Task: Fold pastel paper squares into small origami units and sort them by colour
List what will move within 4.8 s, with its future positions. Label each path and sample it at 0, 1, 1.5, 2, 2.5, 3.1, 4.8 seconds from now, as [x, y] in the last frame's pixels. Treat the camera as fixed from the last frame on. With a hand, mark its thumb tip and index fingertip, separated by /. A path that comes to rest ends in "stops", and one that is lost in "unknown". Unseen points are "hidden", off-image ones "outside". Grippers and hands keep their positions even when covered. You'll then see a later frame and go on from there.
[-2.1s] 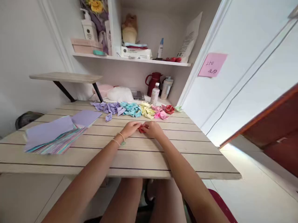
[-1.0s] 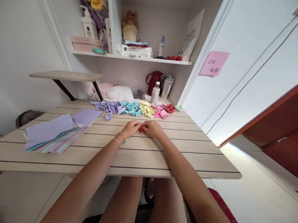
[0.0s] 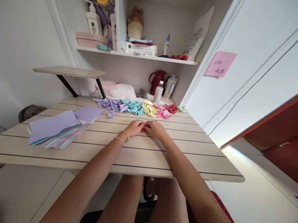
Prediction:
red origami unit: [144, 129] [145, 129] [144, 124] [144, 122] [143, 123] [141, 118] [183, 113]
left hand: [146, 124]/[146, 129] [144, 124]/[146, 127] [143, 119]/[144, 120] [144, 122]/[145, 120] [144, 122]/[145, 122] [143, 120]/[141, 120] [142, 120]/[143, 121]
right hand: [146, 128]/[145, 129] [145, 128]/[145, 129] [146, 124]/[146, 125] [146, 122]/[145, 123] [146, 124]/[146, 127] [144, 122]/[144, 123] [149, 116]/[149, 112]

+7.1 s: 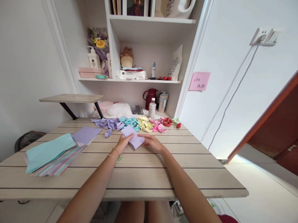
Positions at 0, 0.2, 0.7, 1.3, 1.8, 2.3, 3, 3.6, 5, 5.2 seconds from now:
lavender paper square: [133, 137] [131, 136] [140, 135] [141, 134] [142, 134] [140, 138] [138, 141] [137, 143] [140, 137] [140, 139]
left hand: [135, 135]/[134, 131] [135, 136]/[136, 133] [137, 137]/[137, 138] [138, 137]/[139, 136] [138, 138]/[139, 135] [139, 139]/[139, 142] [136, 136]/[139, 135] [139, 143]/[140, 134] [139, 139]/[139, 135] [141, 141]/[141, 137]
right hand: [142, 140]/[138, 136] [141, 144]/[136, 138] [144, 138]/[143, 135] [143, 138]/[143, 138] [143, 139]/[144, 140] [146, 135]/[146, 131] [142, 140]/[141, 141] [143, 144]/[142, 141] [144, 137]/[143, 135] [143, 137]/[143, 135]

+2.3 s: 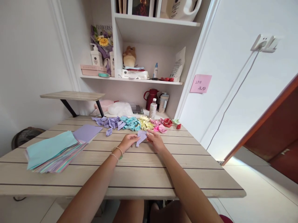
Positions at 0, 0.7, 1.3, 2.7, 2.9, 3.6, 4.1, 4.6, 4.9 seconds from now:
lavender paper square: [141, 137] [139, 140] [139, 142] [142, 136] [141, 138] [143, 141] [144, 140] [145, 144] [142, 140]
left hand: [141, 139]/[140, 141] [138, 135]/[140, 135] [140, 143]/[142, 133] [141, 138]/[140, 135] [142, 140]/[142, 136] [143, 141]/[142, 137] [143, 142]/[142, 136] [143, 144]/[145, 137] [138, 139]/[141, 134]
right hand: [148, 134]/[147, 130] [144, 139]/[143, 140] [145, 143]/[144, 141] [145, 136]/[145, 134] [144, 137]/[144, 135] [142, 139]/[140, 140] [146, 138]/[145, 141] [147, 142]/[143, 139] [146, 139]/[145, 136]

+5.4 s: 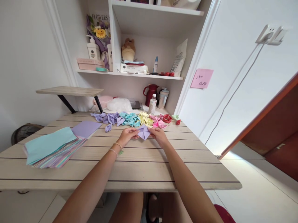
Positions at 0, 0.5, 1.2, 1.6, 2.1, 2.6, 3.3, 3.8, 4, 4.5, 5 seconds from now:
right hand: [149, 129]/[149, 131] [144, 136]/[144, 131] [142, 136]/[141, 135] [144, 135]/[142, 135] [142, 136]/[141, 135] [146, 136]/[142, 134] [147, 134]/[142, 132] [145, 135]/[142, 134] [143, 138]/[142, 138] [144, 134]/[142, 138] [144, 133]/[142, 131]

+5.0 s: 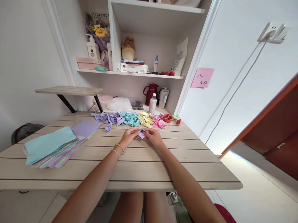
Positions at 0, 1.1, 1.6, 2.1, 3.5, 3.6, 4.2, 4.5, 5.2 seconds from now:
left hand: [141, 132]/[141, 131] [140, 132]/[139, 131] [141, 133]/[140, 135] [141, 135]/[140, 137] [144, 141]/[142, 140] [144, 141]/[142, 141] [144, 142]/[143, 140] [143, 142]/[141, 143] [142, 143]/[143, 142]
right hand: [144, 133]/[142, 130] [143, 135]/[142, 132] [143, 133]/[142, 135] [143, 133]/[142, 137] [142, 137]/[141, 136] [142, 137]/[141, 136] [142, 138]/[142, 136] [141, 139]/[140, 138] [141, 140]/[140, 138]

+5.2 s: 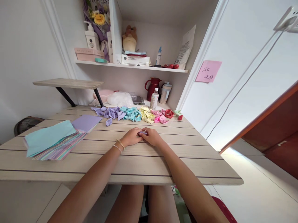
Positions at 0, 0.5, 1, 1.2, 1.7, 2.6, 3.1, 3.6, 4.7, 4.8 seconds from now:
lavender paper square: [142, 133] [143, 133] [144, 133] [144, 133] [142, 132] [141, 130] [143, 130] [144, 131] [143, 126] [143, 126]
left hand: [143, 138]/[143, 137] [143, 138]/[146, 135] [142, 138]/[145, 135] [142, 138]/[144, 135] [143, 136]/[144, 134] [142, 129]/[142, 129] [142, 131]/[142, 131] [143, 131]/[142, 130] [142, 129]/[141, 126] [142, 129]/[141, 127]
right hand: [141, 135]/[141, 133] [141, 135]/[141, 132] [142, 135]/[141, 132] [142, 135]/[141, 133] [143, 133]/[141, 132] [143, 130]/[140, 130] [146, 132]/[142, 131] [145, 132]/[143, 128] [145, 128]/[144, 124] [145, 128]/[145, 123]

